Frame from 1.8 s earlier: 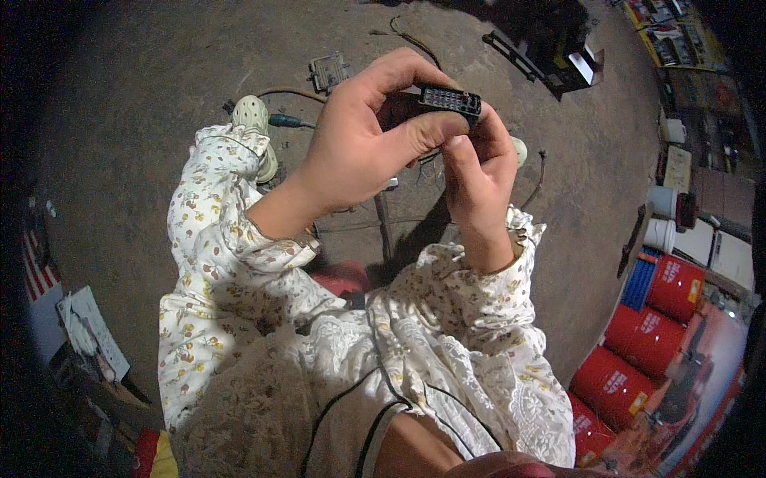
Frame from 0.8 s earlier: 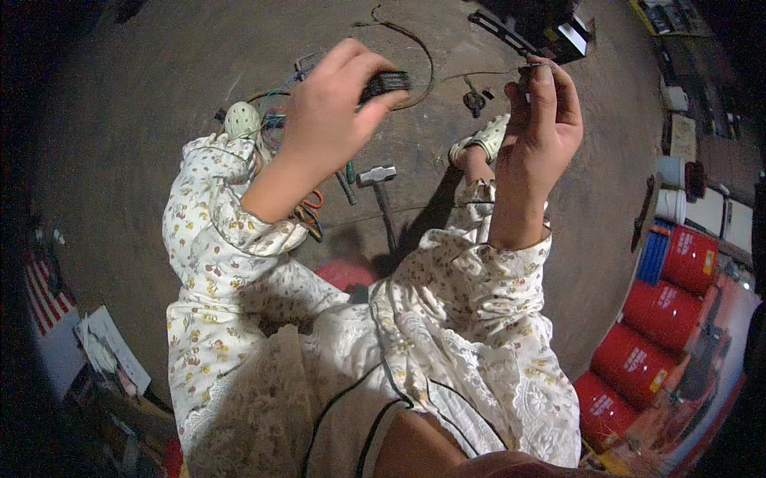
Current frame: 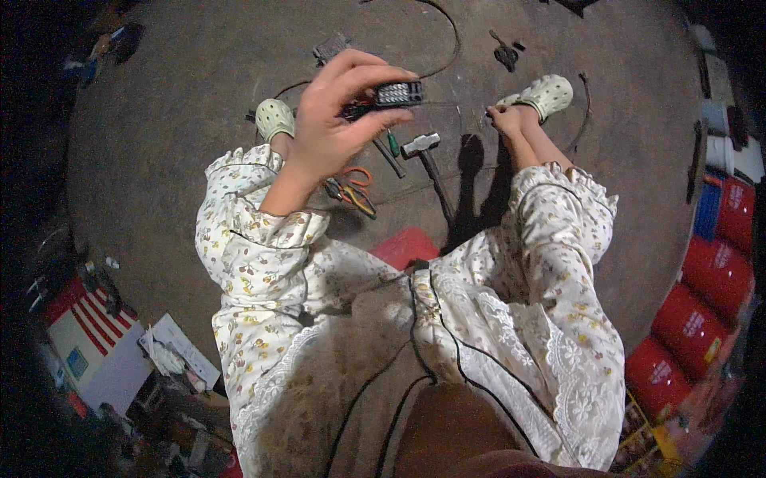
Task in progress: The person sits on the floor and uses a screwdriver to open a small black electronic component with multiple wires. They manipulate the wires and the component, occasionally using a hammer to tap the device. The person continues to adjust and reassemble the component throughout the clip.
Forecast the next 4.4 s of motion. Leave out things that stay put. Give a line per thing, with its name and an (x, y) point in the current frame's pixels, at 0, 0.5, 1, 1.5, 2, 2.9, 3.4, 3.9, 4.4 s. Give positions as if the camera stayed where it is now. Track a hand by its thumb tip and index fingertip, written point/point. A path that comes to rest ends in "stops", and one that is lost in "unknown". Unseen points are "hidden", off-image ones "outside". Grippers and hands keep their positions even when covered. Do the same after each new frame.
black connector with multicolored wires: (394, 94) (412, 128) (417, 105) (442, 55) (452, 38) (440, 50) (407, 57) (398, 75) (392, 76)
left hand: (395, 118)/(400, 78) (397, 141)/(417, 103) (402, 127)/(419, 77) (360, 62)/(381, 45) (113, 180)/(105, 171) (126, 80)/(127, 50) (397, 49)/(405, 37) (378, 59)/(405, 74) (375, 61)/(398, 72)
right hand: (483, 105)/(491, 108) (457, 74)/(465, 66) (444, 123)/(445, 72) (476, 32)/(438, 32) (496, 23)/(474, 32) (469, 36)/(476, 58) (419, 69)/(427, 40) (393, 95)/(425, 60) (390, 87)/(410, 62)

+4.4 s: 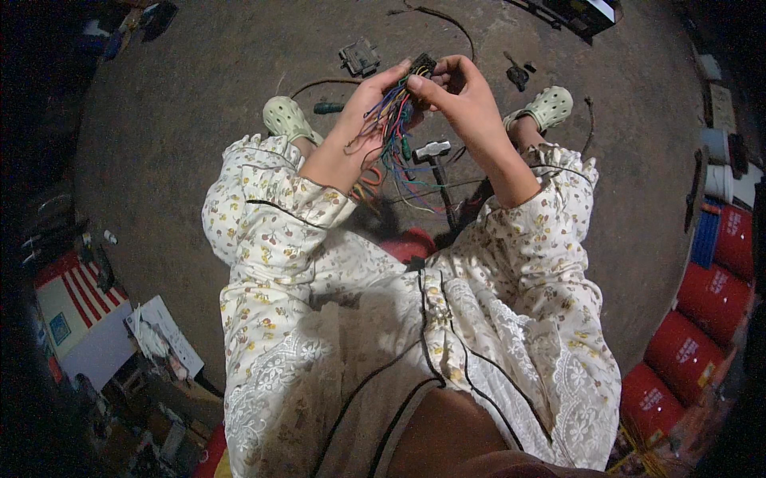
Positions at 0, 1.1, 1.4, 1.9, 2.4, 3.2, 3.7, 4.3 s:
black connector with multicolored wires: (414, 76) (382, 149) (395, 149) (414, 149) stops
green-handled screwdriver: (406, 145) (409, 155) (421, 154) (425, 157) (431, 157) (427, 154) (420, 150) hidden
left hand: (401, 62)/(419, 74) (375, 140)/(382, 147) (387, 138)/(394, 143) (403, 140)/(404, 150) (410, 144)/(414, 146) (411, 146)/(413, 147) (411, 146)/(414, 147) (413, 148)/(411, 152)
right hand: (412, 82)/(430, 69) (409, 161)/(418, 154) (416, 154)/(425, 149) (420, 154)/(428, 149) (424, 151)/(428, 146) (421, 146)/(426, 143) (415, 143)/(419, 144) (413, 142)/(418, 144)

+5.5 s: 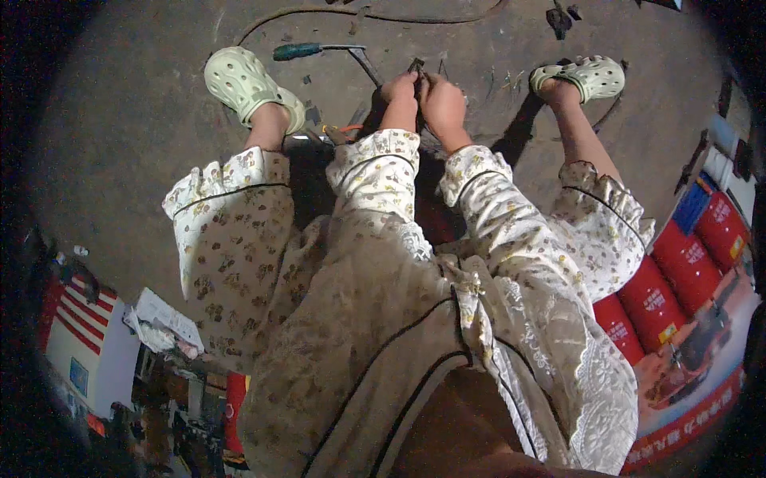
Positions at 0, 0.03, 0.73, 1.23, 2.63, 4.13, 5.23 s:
black connector with multicolored wires: (416, 72) (419, 72) (423, 74) (421, 74) (450, 88) (547, 298) (569, 390)
green-handled screwdriver: hidden hidden (434, 91) (430, 90) (530, 211) (557, 289) (615, 376)
left hand: (404, 72)/(410, 75) (408, 71)/(411, 74) (413, 72)/(412, 74) (411, 73)/(410, 77) (417, 74)/(468, 97) (542, 331)/(522, 268) (515, 364)/(577, 427)
right hand: (425, 83)/(427, 83) (429, 82)/(431, 80) (432, 90)/(438, 82) (428, 89)/(432, 82) (531, 233)/(541, 201) (549, 304)/(557, 271) (577, 385)/(605, 364)

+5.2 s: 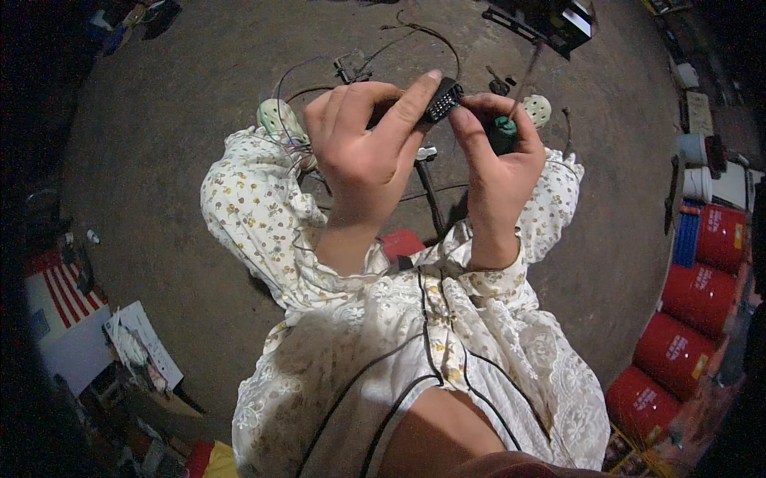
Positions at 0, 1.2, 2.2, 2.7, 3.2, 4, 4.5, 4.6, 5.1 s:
black connector with multicolored wires: (440, 102) (373, 92) (363, 96) (364, 97) (360, 97) (363, 101) (357, 100) (355, 98) (349, 102)
green-handled screwdriver: (505, 123) (491, 114) (411, 116) (418, 108) (412, 114) (405, 114) (395, 115) (395, 114) (387, 116)
left hand: (413, 123)/(434, 79) (358, 84)/(380, 92) (347, 86)/(372, 103) (345, 89)/(370, 102) (345, 91)/(366, 100) (350, 95)/(368, 106) (351, 98)/(361, 109) (350, 99)/(359, 108) (344, 100)/(346, 105)
right hand: (458, 114)/(471, 102) (480, 111)/(491, 113) (419, 121)/(414, 108) (418, 122)/(420, 102) (414, 122)/(417, 111) (412, 122)/(408, 110) (403, 125)/(400, 117) (405, 123)/(400, 117) (391, 123)/(388, 115)

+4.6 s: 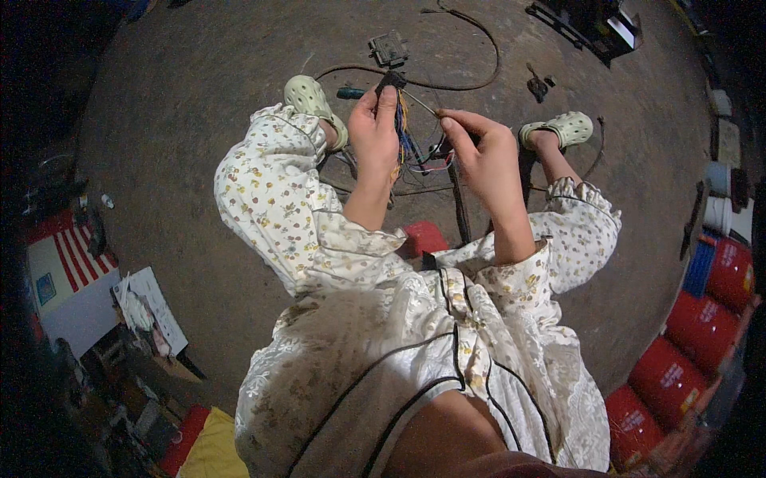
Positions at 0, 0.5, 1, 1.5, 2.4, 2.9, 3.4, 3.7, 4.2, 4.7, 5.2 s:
black connector with multicolored wires: (395, 88) (388, 90) (437, 94) (456, 141) (377, 90) (375, 91) (373, 93) (373, 93) (379, 97) (368, 103) (355, 104)
green-handled screwdriver: (439, 115) (429, 114) (462, 141) (454, 139) (430, 133) (418, 125) (419, 124) (418, 123) (413, 123) (389, 122) (374, 106)
left hand: (389, 89)/(398, 99) (382, 88)/(383, 92) (440, 103)/(422, 79) (474, 158)/(451, 123) (350, 70)/(380, 106) (347, 75)/(389, 92) (350, 76)/(387, 94) (349, 75)/(386, 93) (355, 83)/(385, 111) (350, 88)/(367, 107) (341, 89)/(356, 105)
right hand: (449, 127)/(444, 118) (433, 122)/(430, 113) (465, 141)/(453, 128) (482, 177)/(470, 159) (453, 169)/(438, 135) (439, 153)/(427, 127) (439, 150)/(429, 125) (438, 149)/(427, 123) (435, 148)/(426, 122) (406, 137)/(399, 119) (398, 134)/(385, 111)

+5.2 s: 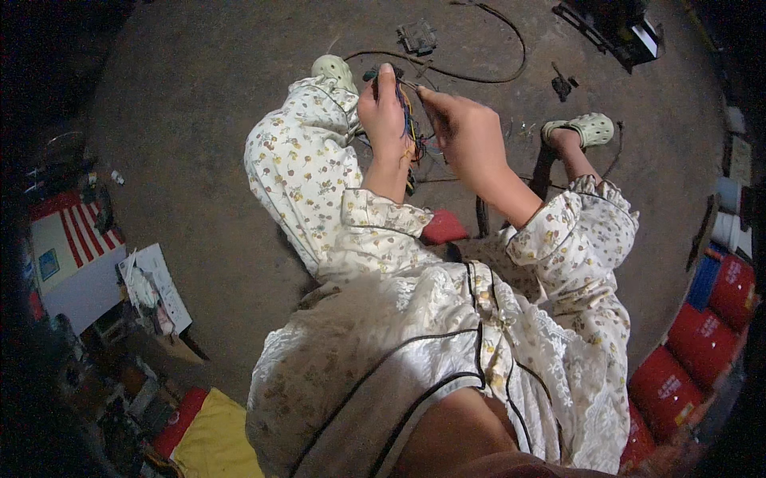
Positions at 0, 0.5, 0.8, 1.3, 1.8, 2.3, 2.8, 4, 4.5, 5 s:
black connector with multicolored wires: (397, 86) (445, 82) (430, 67) (513, 123) (468, 107) (462, 103) (451, 88) (429, 89) (431, 89) (389, 81)
green-handled screwdriver: (419, 90) (470, 134) (491, 192) (563, 140) (601, 130) (552, 121) (529, 134) (473, 124) (463, 117) (497, 149)
left hand: (384, 69)/(398, 87) (456, 85)/(444, 79) (437, 69)/(420, 59) (505, 139)/(513, 108) (481, 112)/(463, 102) (462, 88)/(462, 98) (436, 64)/(464, 94) (405, 66)/(434, 106) (412, 73)/(432, 100) (373, 62)/(393, 78)
right hand: (440, 119)/(430, 95) (475, 142)/(468, 132) (500, 179)/(495, 175) (530, 122)/(540, 115) (587, 117)/(593, 119) (545, 114)/(550, 122) (532, 152)/(538, 133) (486, 153)/(482, 125) (474, 146)/(469, 115) (494, 168)/(501, 148)

